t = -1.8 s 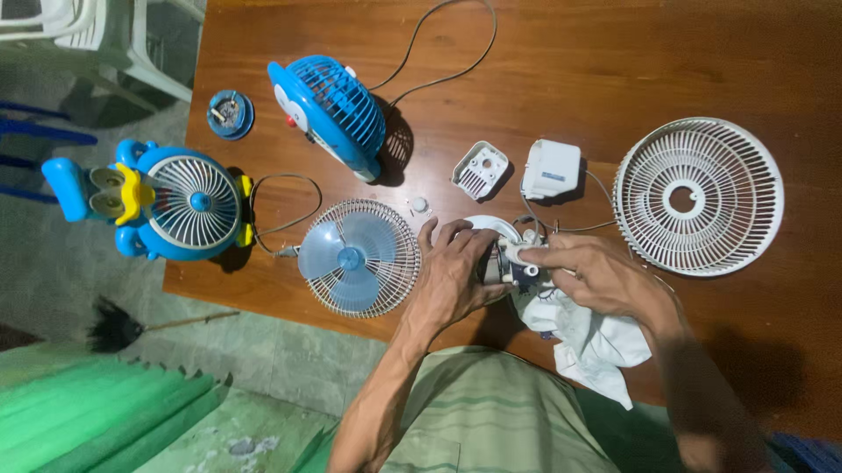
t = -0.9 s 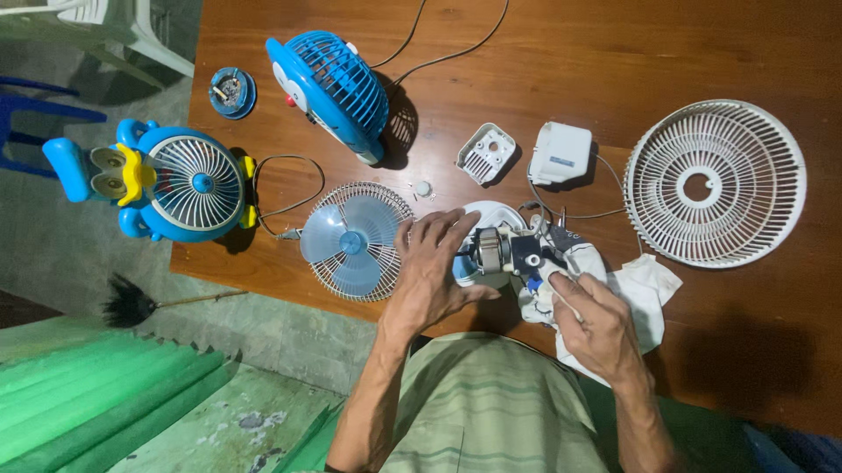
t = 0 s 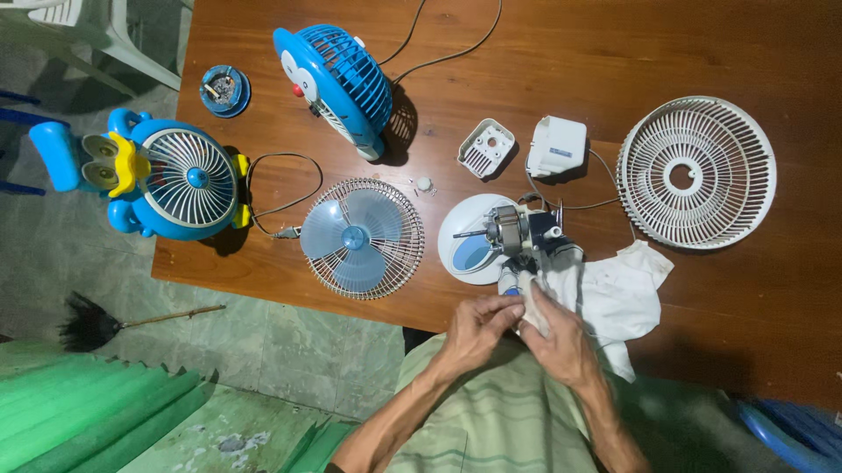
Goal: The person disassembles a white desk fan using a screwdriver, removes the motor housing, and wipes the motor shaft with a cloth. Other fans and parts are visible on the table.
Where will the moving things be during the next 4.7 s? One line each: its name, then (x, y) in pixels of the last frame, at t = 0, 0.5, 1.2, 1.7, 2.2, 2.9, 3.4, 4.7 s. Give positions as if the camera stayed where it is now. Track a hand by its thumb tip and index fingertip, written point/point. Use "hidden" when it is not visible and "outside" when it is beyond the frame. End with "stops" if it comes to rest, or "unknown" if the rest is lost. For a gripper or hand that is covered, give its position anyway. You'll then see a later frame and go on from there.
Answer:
white desk fan body with exposed motor: (495, 236) (492, 232) (498, 229) (505, 231) (506, 266) (503, 291) (499, 298) (492, 289)
white cloth with blue print: (592, 292) (589, 287) (586, 287) (584, 291) (602, 295) (610, 296) (594, 295) (631, 289)
left hand: (517, 310)/(521, 301) (496, 249)/(465, 216) (505, 232)/(493, 201) (513, 224)/(511, 210) (518, 242)/(511, 226) (522, 270)/(521, 263) (521, 276)/(521, 267) (516, 271)/(518, 261)
right hand: (528, 323)/(537, 281) (546, 316)/(563, 281) (562, 307)/(576, 271) (585, 302)/(588, 263) (622, 311)/(624, 264) (615, 288)/(618, 250) (565, 245)/(568, 239) (506, 141)/(506, 137)

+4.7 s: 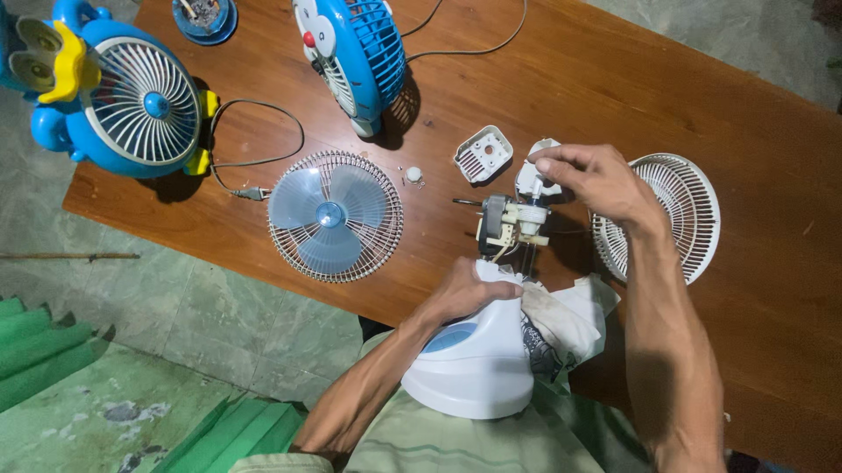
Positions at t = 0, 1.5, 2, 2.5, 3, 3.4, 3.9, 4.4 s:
left hand: (514, 292)/(512, 282) (522, 291)/(519, 282) (513, 286)/(516, 286) (499, 280)/(488, 306) (460, 217)/(465, 192) (464, 214)/(460, 203) stops
right hand: (543, 166)/(537, 161) (575, 195)/(561, 214) (526, 274)/(503, 276) (495, 304)/(495, 279) stops

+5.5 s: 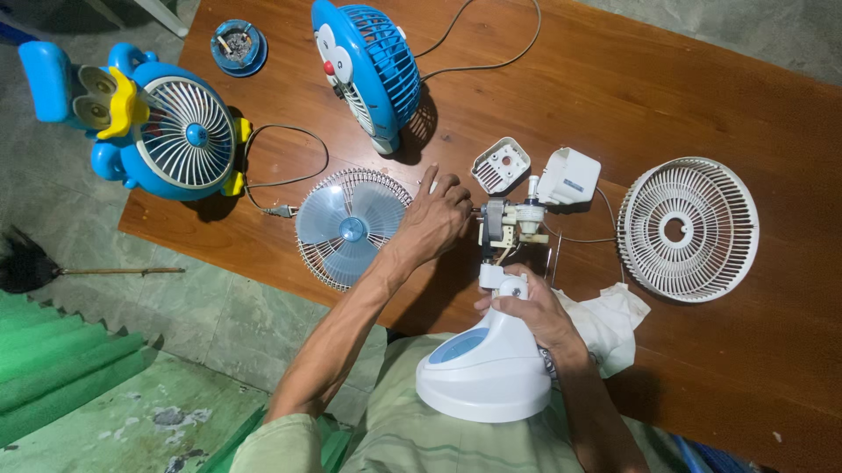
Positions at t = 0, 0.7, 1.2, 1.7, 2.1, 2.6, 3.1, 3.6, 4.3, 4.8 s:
left hand: (468, 214)/(465, 206) (470, 217)/(464, 204) (460, 206)/(456, 195) (462, 215)/(459, 209) (457, 205)/(457, 197) (470, 213)/(463, 204) (454, 198)/(457, 185) (468, 210)/(463, 202) (458, 207)/(456, 201) (454, 198)/(456, 180)

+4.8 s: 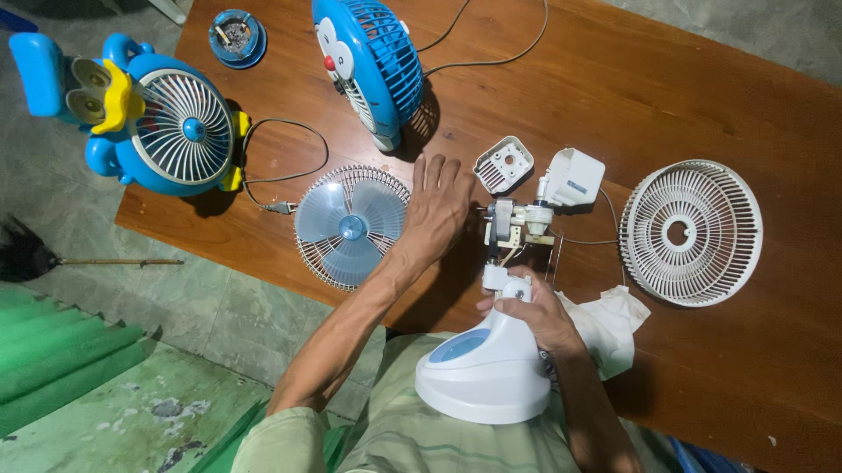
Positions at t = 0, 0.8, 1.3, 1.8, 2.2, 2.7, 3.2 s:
white desk fan body with exposed motor: (503, 311) (494, 307) (491, 301) (489, 306) (492, 297) (491, 290) (483, 295)
white cloth with blue print: (601, 328) (601, 328) (601, 328) (601, 328) (601, 328) (601, 328) (578, 339)
left hand: (463, 201)/(465, 182) (500, 264)/(499, 254) (519, 285)/(504, 250) (514, 288)/(499, 251) (509, 269)/(504, 248) (507, 253)/(502, 239) (504, 266)/(491, 247)
right hand: (500, 303)/(496, 282) (489, 294)/(508, 276) (487, 306)/(509, 286) (527, 318)/(521, 289) (557, 277)/(549, 269) (560, 269)/(558, 262) (560, 296)/(559, 292)

